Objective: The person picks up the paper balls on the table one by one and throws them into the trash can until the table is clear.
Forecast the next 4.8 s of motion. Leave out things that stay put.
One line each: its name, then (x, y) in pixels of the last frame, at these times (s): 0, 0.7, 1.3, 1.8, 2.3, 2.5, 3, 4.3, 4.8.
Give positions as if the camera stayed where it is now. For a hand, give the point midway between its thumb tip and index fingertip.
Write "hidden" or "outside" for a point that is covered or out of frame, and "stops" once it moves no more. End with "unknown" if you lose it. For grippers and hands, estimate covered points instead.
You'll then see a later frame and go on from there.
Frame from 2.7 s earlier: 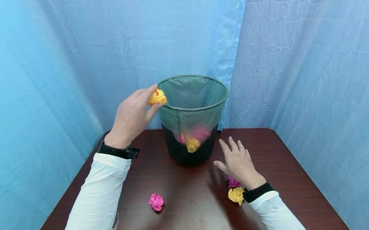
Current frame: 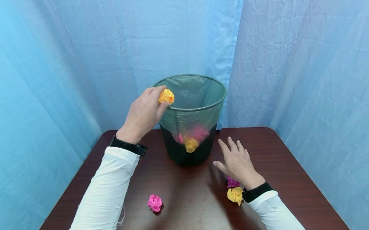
yellow crumpled paper ball: (167, 97) (167, 97) (167, 97) (178, 137) stops
left hand: (169, 97) (169, 97) (169, 97) (169, 96) (169, 97) (169, 97) (168, 98) (157, 117) (157, 134)

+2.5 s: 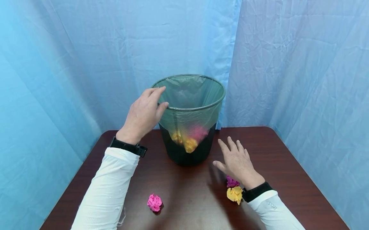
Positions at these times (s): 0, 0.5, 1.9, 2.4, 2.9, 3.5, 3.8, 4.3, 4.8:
left hand: (168, 97) (167, 98) (156, 117) (156, 134) (158, 149) (160, 160) (161, 163) unknown

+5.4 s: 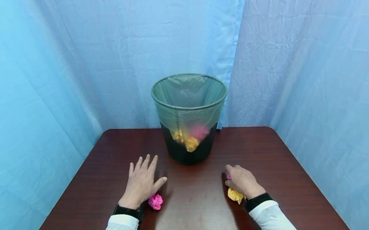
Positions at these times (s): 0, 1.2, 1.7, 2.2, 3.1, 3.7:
purple crumpled paper ball: (229, 177) (227, 133) (225, 123) (227, 113) (229, 94) hidden
left hand: (163, 166) (164, 158) (163, 155) (164, 155) unknown
right hand: (227, 176) (227, 136) (227, 126) (229, 115) (228, 95) unknown

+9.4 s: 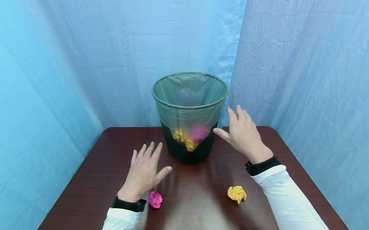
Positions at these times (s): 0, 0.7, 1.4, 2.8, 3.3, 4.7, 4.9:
pink crumpled paper ball: (155, 199) (155, 199) (155, 199) (155, 199) (155, 199) (156, 191) (156, 188)
right hand: (223, 118) (222, 128) (220, 136) unknown

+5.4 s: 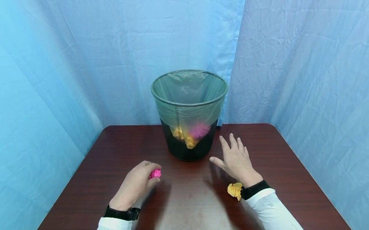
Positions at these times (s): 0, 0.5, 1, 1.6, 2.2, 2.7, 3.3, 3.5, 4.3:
pink crumpled paper ball: (156, 174) (155, 163) (154, 153) (152, 140) (152, 126) (154, 114) (157, 103) (158, 100) (164, 90)
left hand: (162, 175) (161, 163) (160, 153) (159, 140) (159, 126) (162, 115) (165, 104) (166, 101) (170, 90)

